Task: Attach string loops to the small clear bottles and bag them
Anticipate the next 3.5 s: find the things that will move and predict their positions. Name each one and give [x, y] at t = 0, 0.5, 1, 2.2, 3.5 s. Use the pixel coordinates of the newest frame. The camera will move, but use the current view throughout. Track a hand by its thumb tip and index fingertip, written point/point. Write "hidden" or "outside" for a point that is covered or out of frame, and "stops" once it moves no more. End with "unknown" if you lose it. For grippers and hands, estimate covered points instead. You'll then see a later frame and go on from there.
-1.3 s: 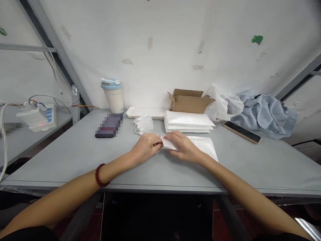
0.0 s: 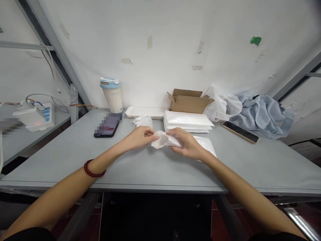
white bubble mailer: [186, 143] [184, 145] [185, 147] [189, 136] [189, 116]
left hand: [159, 137]/[154, 140] [157, 137]/[153, 143] [159, 135]/[156, 143] [165, 137]/[158, 142] [155, 112]/[155, 112]
right hand: [170, 146]/[166, 136] [167, 146]/[164, 135] [169, 147]/[163, 140] [176, 133]/[190, 131] [192, 119]/[191, 118]

